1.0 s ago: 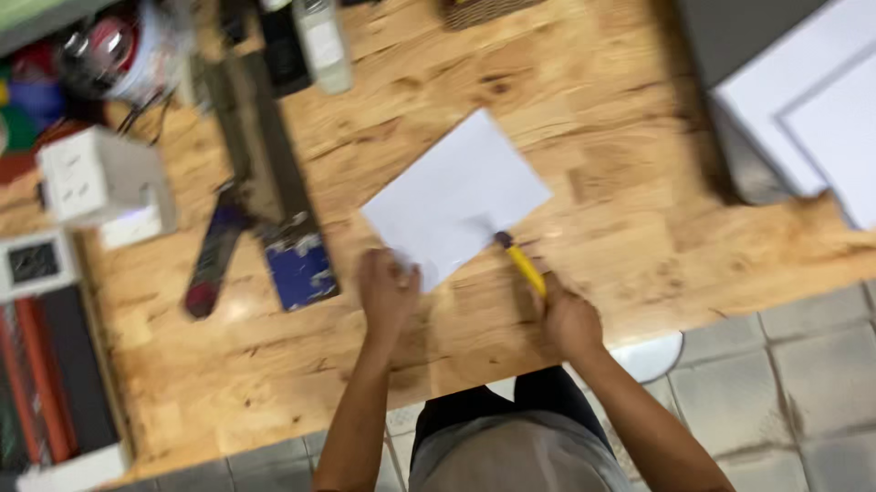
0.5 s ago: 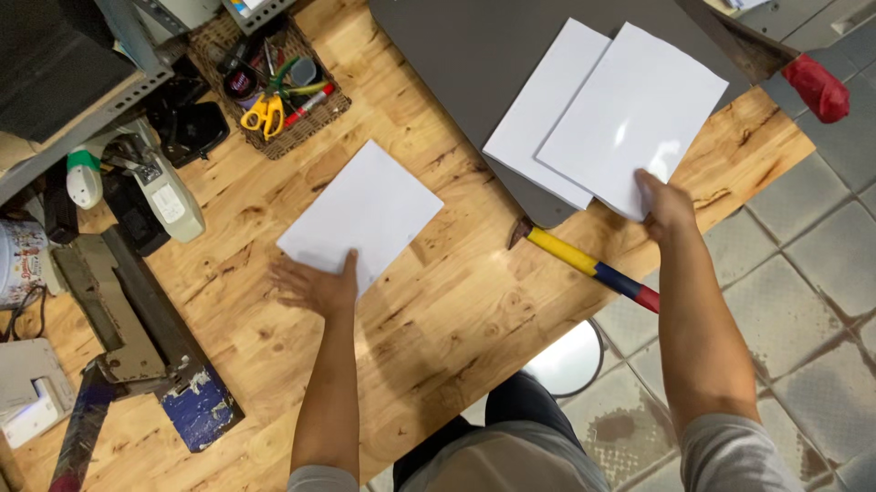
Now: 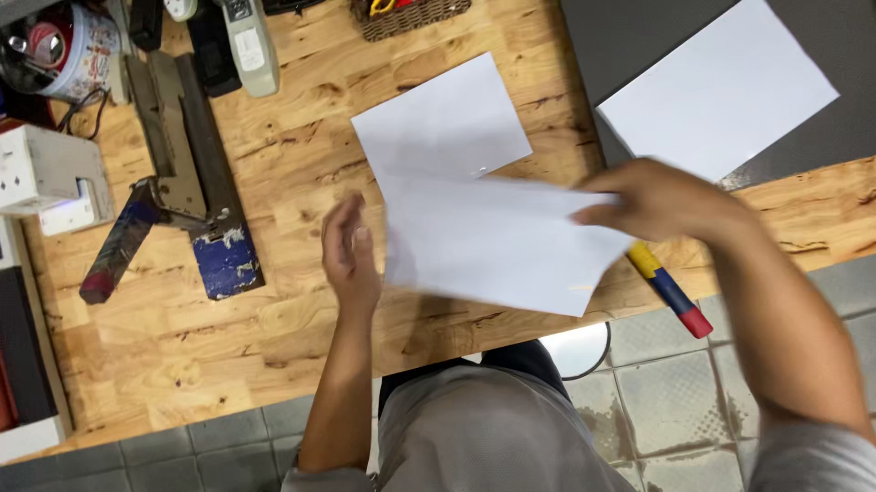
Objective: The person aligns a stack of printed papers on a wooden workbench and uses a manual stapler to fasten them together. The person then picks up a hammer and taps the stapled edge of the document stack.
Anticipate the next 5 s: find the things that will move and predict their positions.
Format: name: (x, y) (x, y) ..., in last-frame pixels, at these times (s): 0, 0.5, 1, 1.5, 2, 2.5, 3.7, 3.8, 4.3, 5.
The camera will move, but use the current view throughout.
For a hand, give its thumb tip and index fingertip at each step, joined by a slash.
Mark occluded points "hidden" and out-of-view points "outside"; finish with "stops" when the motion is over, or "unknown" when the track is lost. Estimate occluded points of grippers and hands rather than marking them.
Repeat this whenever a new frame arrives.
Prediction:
hammer with yellow, blue and red handle: (649, 267) (616, 253) (537, 360) (530, 361) (532, 354) (524, 379) (467, 376) (465, 395) (484, 375) (636, 268)
stapled white paper stack: (500, 243) (453, 262) (458, 265) (458, 265) (458, 265) (458, 265) (458, 265) (458, 265) (458, 265) (441, 174)
left hand: (363, 225)/(354, 198) (411, 321)/(391, 322) (447, 324)/(500, 281) (441, 323)/(501, 280) (450, 324)/(501, 279) (389, 339)/(419, 280) (394, 334)/(423, 275) (396, 334)/(422, 275) (402, 353)/(424, 292) (292, 192)/(311, 182)
right hand: (578, 224)/(570, 209) (598, 247)/(623, 231) (526, 358)/(543, 359) (518, 347)/(531, 357) (520, 353)/(537, 360) (504, 360)/(518, 361) (456, 378)/(472, 385) (448, 383)/(461, 378) (473, 373)/(488, 378) (638, 248)/(661, 236)

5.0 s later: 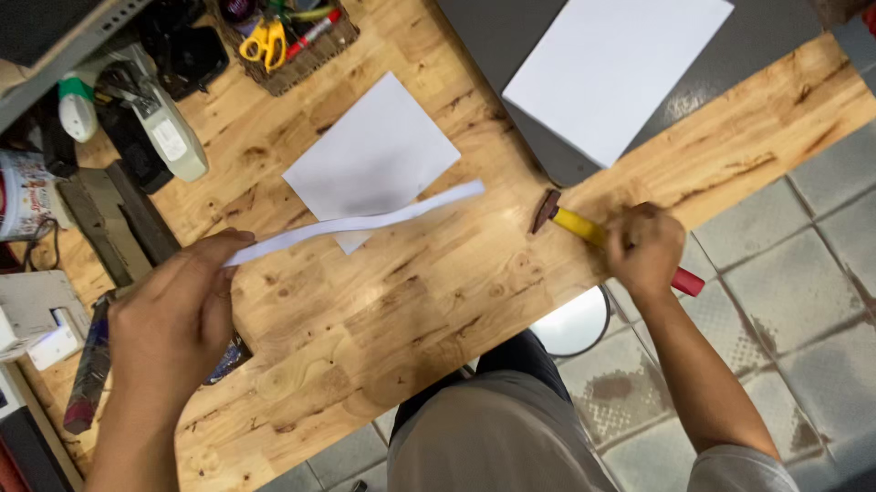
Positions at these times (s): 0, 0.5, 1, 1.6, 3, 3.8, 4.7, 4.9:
hammer with yellow, blue and red handle: (610, 241) (618, 237) (618, 237) (607, 246) (501, 337) (473, 353) (454, 380) (458, 383)
stapled white paper stack: (359, 223) (396, 140) (399, 171) stops
stapled white paper stack: (616, 66) (623, 72) (479, 247) (427, 266) (420, 265) (435, 261) stops
left hand: (229, 274)/(245, 258) (400, 236)/(382, 214) (269, 252)/(250, 232) (394, 348)/(387, 355) (442, 318)/(484, 270) (404, 354)/(402, 362) stops
right hand: (608, 220)/(627, 202) (628, 150)/(641, 150) (560, 228)/(560, 222) (592, 246)/(600, 229) (494, 340)/(513, 338) (473, 361)/(494, 356) (453, 381)/(472, 379) (449, 378)/(467, 381)

